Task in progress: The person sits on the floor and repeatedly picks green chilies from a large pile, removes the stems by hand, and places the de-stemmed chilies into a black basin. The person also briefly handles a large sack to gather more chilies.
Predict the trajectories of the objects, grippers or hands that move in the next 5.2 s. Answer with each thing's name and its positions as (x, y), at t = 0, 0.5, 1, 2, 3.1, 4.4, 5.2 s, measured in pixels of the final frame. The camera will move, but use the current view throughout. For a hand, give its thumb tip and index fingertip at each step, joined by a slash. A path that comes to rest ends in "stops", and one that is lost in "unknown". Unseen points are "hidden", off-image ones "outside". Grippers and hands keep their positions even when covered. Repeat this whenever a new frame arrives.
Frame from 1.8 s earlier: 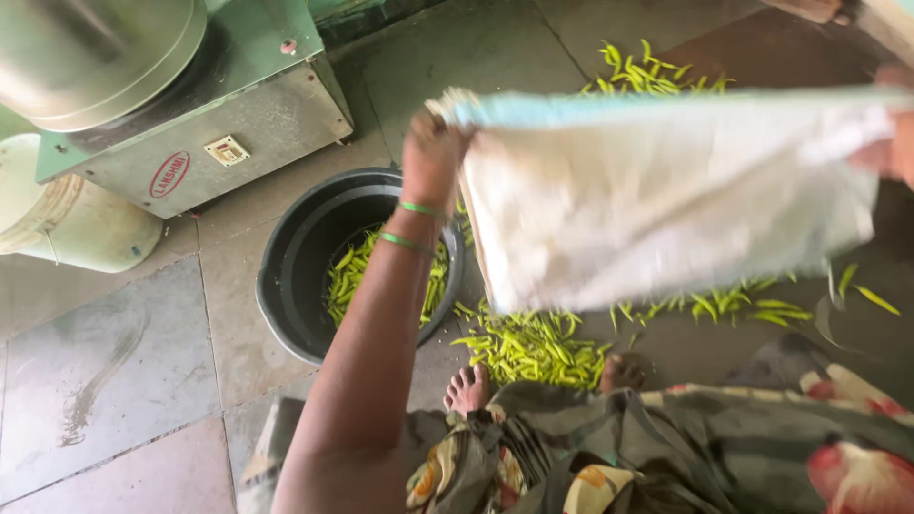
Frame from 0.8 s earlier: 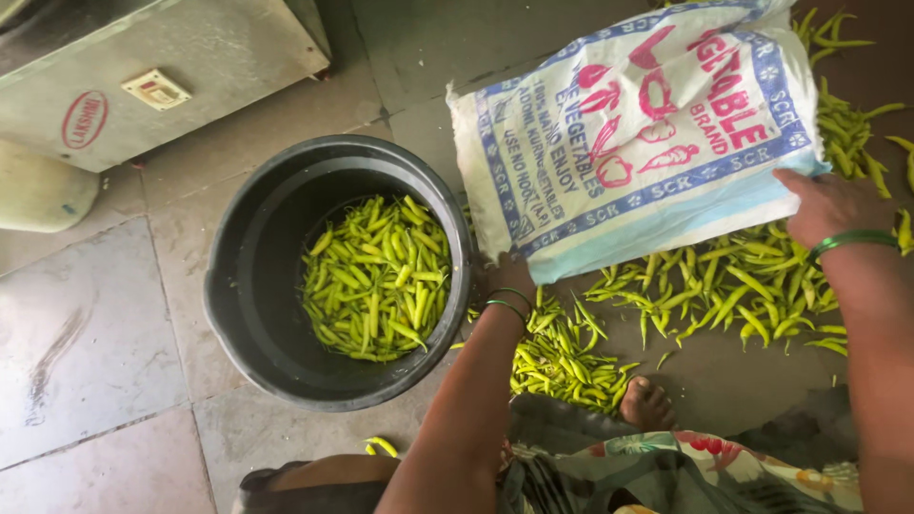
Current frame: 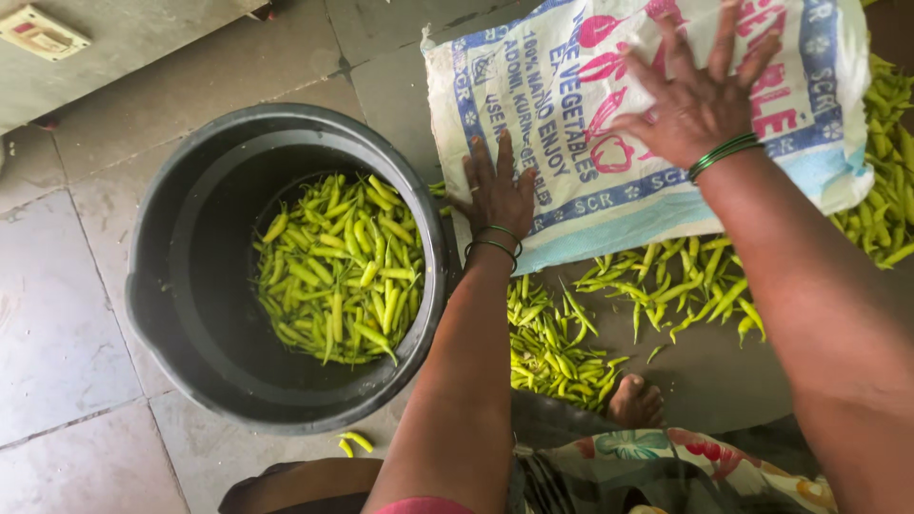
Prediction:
white printed vegetable sack: (650, 121) (655, 116) (659, 98) (647, 98) (625, 90) (647, 271) (647, 271)
left hand: (529, 174)/(501, 136) (518, 177)/(445, 161) (516, 184)/(460, 170) (444, 185)/(416, 180) (497, 191)/(464, 159) outside (562, 455)/(541, 427)
right hand: (620, 130)/(632, 51) (621, 141)/(628, 72) (631, 128)/(652, 58) (556, 167)/(551, 137) (878, 174)/(871, 192) (627, 289)/(620, 276) (683, 291)/(680, 286)

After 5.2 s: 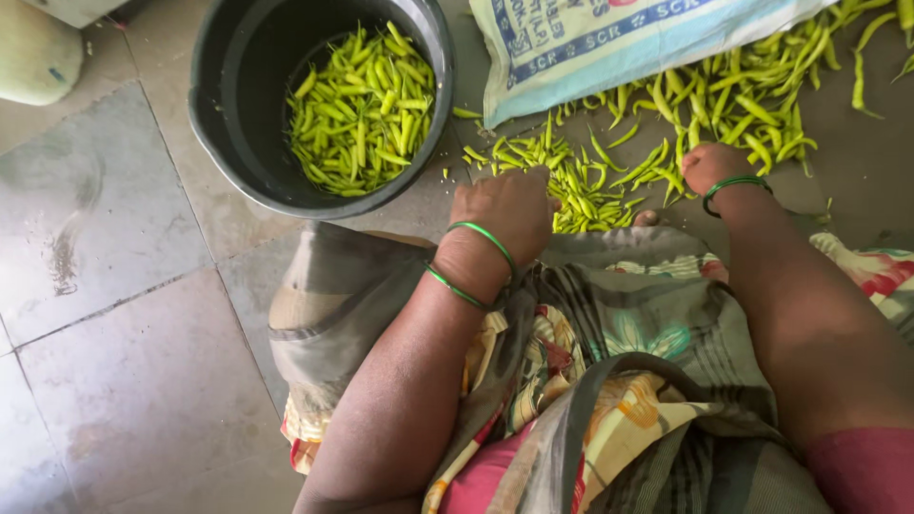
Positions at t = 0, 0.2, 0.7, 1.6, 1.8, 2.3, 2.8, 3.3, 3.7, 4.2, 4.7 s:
green chili: hidden hidden hidden (574, 90) (573, 91) (534, 91) hidden hidden hidden hidden hidden
left hand: (552, 209)/(536, 198) (551, 200)/(532, 190) (541, 186)/(519, 168) (546, 141)/(546, 143) (541, 139)/(545, 145) (537, 123)/(537, 138) (550, 166)/(546, 152) (560, 159)/(551, 158) (539, 156)/(523, 155) (518, 136)/(514, 137) (535, 153)/(532, 136)
right hand: (685, 171)/(683, 169) (653, 185)/(651, 168) (602, 169)/(608, 167) (568, 121)/(559, 108) (565, 126)/(555, 115) (496, 100)/(509, 99) (647, 98)/(652, 101) (624, 186)/(622, 180) (577, 151)/(573, 149) (537, 121)/(538, 119) (703, 124)/(717, 123)

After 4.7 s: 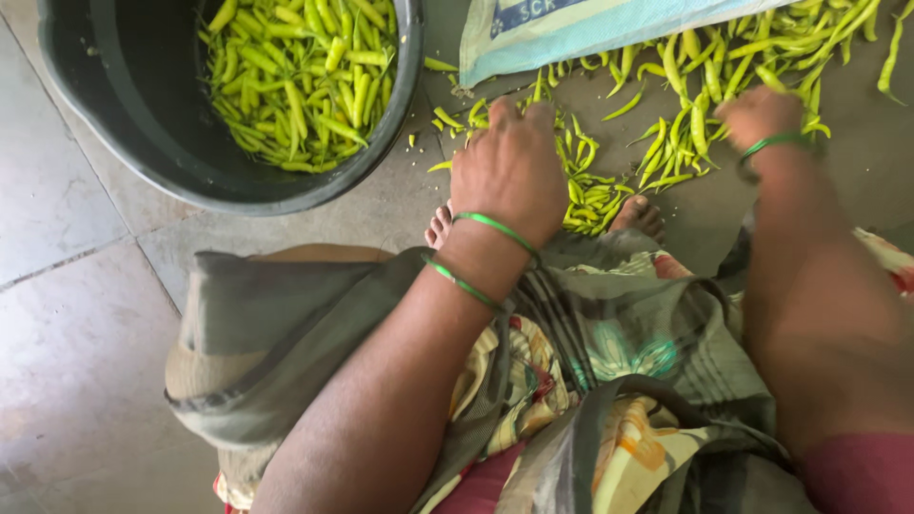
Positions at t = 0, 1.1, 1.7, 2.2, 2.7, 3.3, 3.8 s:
green chili: hidden (590, 97) (617, 72) (579, 66) hidden hidden hidden
left hand: (541, 149)/(537, 126) (556, 127)/(551, 113) (571, 115)/(576, 118) (550, 129)/(543, 137) (564, 153)/(560, 128) (584, 147)/(576, 129) (574, 151)/(565, 133)
right hand: (719, 104)/(733, 104) (633, 75)/(613, 56) (628, 80)/(630, 73) (562, 74)/(567, 41) (717, 77)/(713, 83) (654, 155)/(658, 155) (601, 131)/(586, 131)

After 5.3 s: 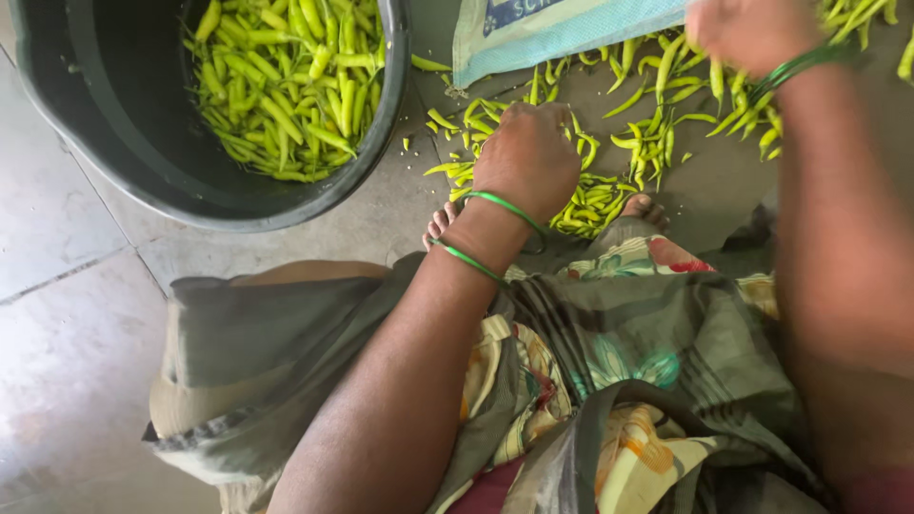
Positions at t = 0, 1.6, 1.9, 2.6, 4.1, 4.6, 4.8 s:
left hand: (559, 137)/(562, 119) (553, 90)/(542, 91) (551, 124)/(536, 96) (555, 133)/(544, 131) (521, 116)/(505, 119) (529, 116)/(503, 118) (530, 109)/(501, 116)

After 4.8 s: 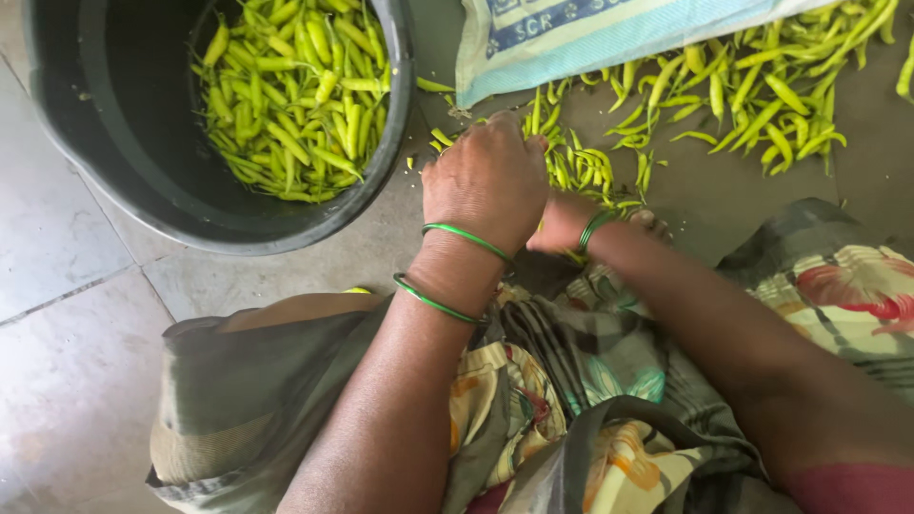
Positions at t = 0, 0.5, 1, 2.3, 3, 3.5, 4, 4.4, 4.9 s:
small bunch of green chilies: hidden hidden hidden hidden hidden (646, 86) (645, 78) (613, 63) (463, 81)
left hand: (542, 142)/(513, 146) (644, 208)/(623, 188) (640, 163)/(633, 156) (565, 129)/(570, 94) (579, 139)/(568, 114) (583, 146)/(570, 131) (602, 136)/(592, 124) (551, 98)/(547, 110) (575, 129)/(564, 135)
right hand: (532, 238)/(527, 221) (507, 138)/(500, 106) (527, 130)/(527, 117) (408, 71)/outside (729, 121)/(741, 96) (655, 116)/(655, 104) (656, 82)/(633, 74) (595, 97)/(590, 74) (468, 123)/(442, 17)

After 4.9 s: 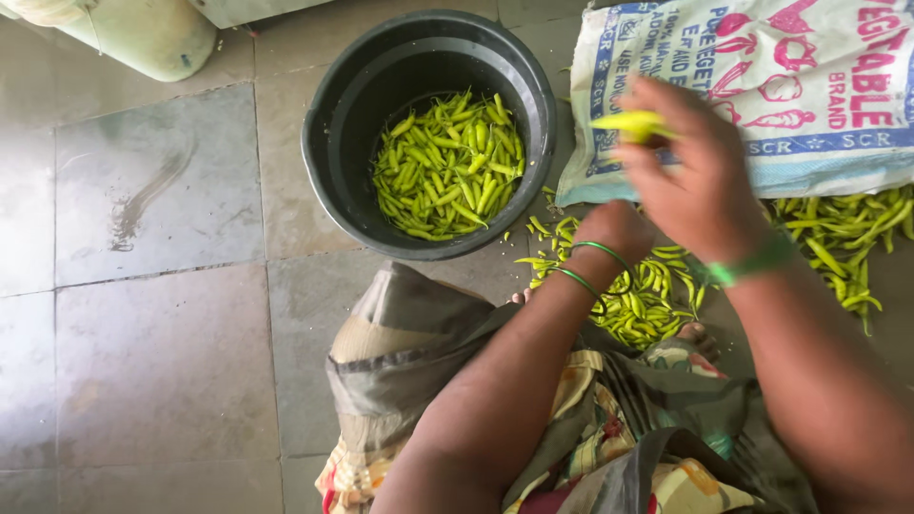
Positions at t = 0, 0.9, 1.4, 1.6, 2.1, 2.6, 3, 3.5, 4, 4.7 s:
green chili: hidden (706, 158) (708, 167) (702, 166) (574, 160) hidden hidden hidden hidden hidden
small bunch of green chilies: hidden hidden hidden hidden hidden hidden hidden hidden (681, 186) (720, 173)
left hand: (644, 219)/(632, 224) (676, 190)/(672, 194) (668, 187)/(661, 185) (659, 182)/(654, 186) (623, 207)/(629, 195) (633, 199)/(639, 209) (644, 197)/(638, 205) (636, 200)/(629, 208) (652, 208)/(642, 213) (688, 206)/(675, 203)
right hand: (621, 153)/(637, 92) (715, 174)/(698, 156) (725, 170)/(722, 154) (707, 169)/(712, 157) (649, 149)/(641, 115) (752, 230)/(749, 226) (693, 237)/(687, 227) (659, 240)/(653, 233) (690, 171)/(683, 175) (715, 189)/(707, 182)

